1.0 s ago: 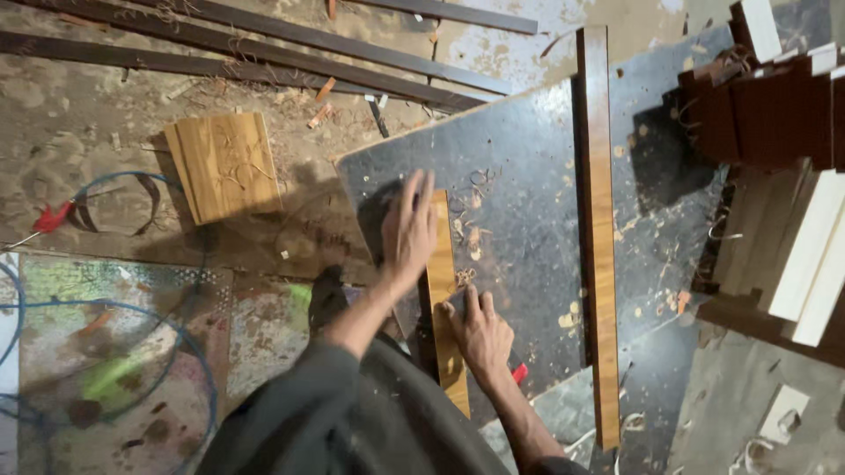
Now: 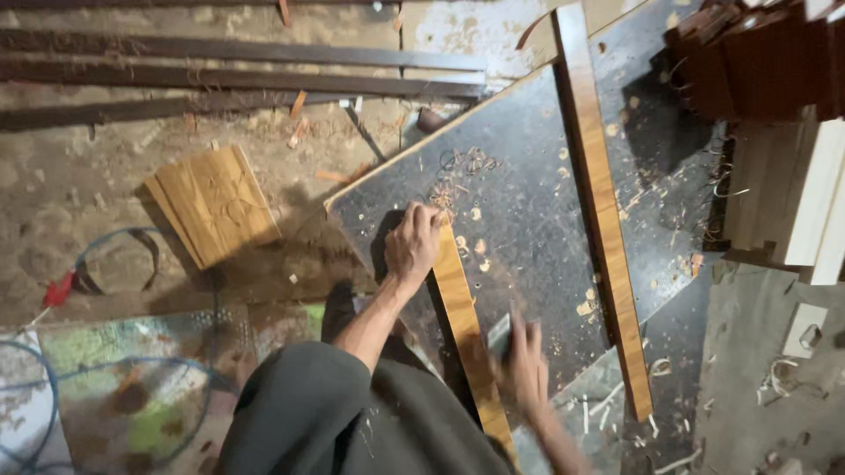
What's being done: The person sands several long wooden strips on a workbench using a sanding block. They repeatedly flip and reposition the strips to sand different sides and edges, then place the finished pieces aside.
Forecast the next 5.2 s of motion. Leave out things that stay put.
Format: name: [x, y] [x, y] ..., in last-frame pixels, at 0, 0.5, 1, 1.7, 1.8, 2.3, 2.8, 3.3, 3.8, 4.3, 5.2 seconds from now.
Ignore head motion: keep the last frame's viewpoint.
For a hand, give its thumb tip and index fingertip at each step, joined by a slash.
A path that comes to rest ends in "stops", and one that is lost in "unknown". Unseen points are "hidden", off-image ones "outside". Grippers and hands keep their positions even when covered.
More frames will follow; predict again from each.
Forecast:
long light wood-grain strip: [473, 354] [425, 366] [444, 267] [423, 283] [426, 295] [396, 252] [375, 199] [653, 240] outside outside hidden
hand tool with red end: [508, 350] [464, 439] [470, 457] [457, 467] [465, 467] [528, 449] [478, 396] outside outside hidden hidden
left hand: [440, 212]/[433, 211] [458, 347]/[409, 313] [502, 384]/[536, 357] [484, 413]/[503, 414] [477, 412]/[499, 413] [480, 415]/[489, 403] [413, 339]/[400, 325] [599, 402]/[585, 381] outside [435, 440]/[431, 429] [583, 214]/[608, 172]
right hand: [475, 343]/[508, 297] [441, 416]/[471, 389] [459, 446]/[492, 432] [467, 417]/[484, 427] [468, 418]/[491, 422] [479, 419]/[496, 401] [474, 414]/[489, 379] outside outside outside [475, 359]/[490, 363]

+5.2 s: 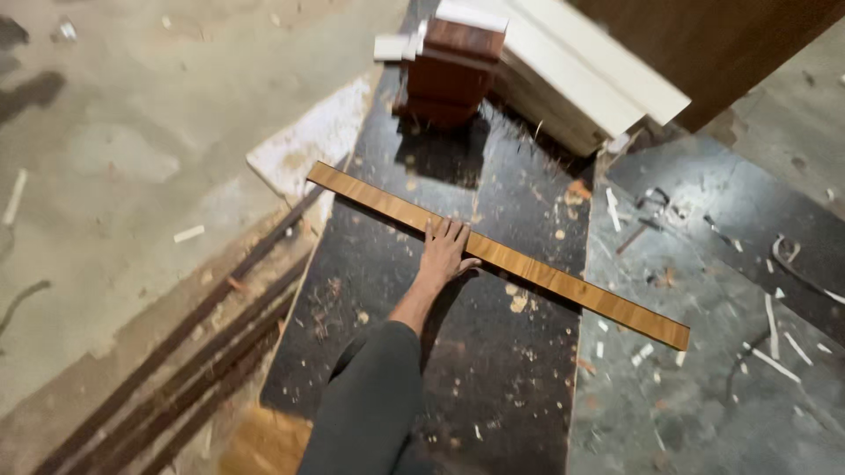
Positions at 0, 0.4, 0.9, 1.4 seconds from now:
long light wood-grain strip: [491, 252] [467, 438] [456, 387] [426, 381]
hand tool with red end: hidden [582, 461] [573, 399] [455, 369]
left hand: [483, 264]/[467, 221] [478, 467]/[461, 407] [406, 338]/[388, 323] [304, 359]/[294, 344]
right hand: [548, 456]/[572, 446] [553, 450]/[573, 417] [546, 404]/[540, 366] [440, 382]/[441, 349]

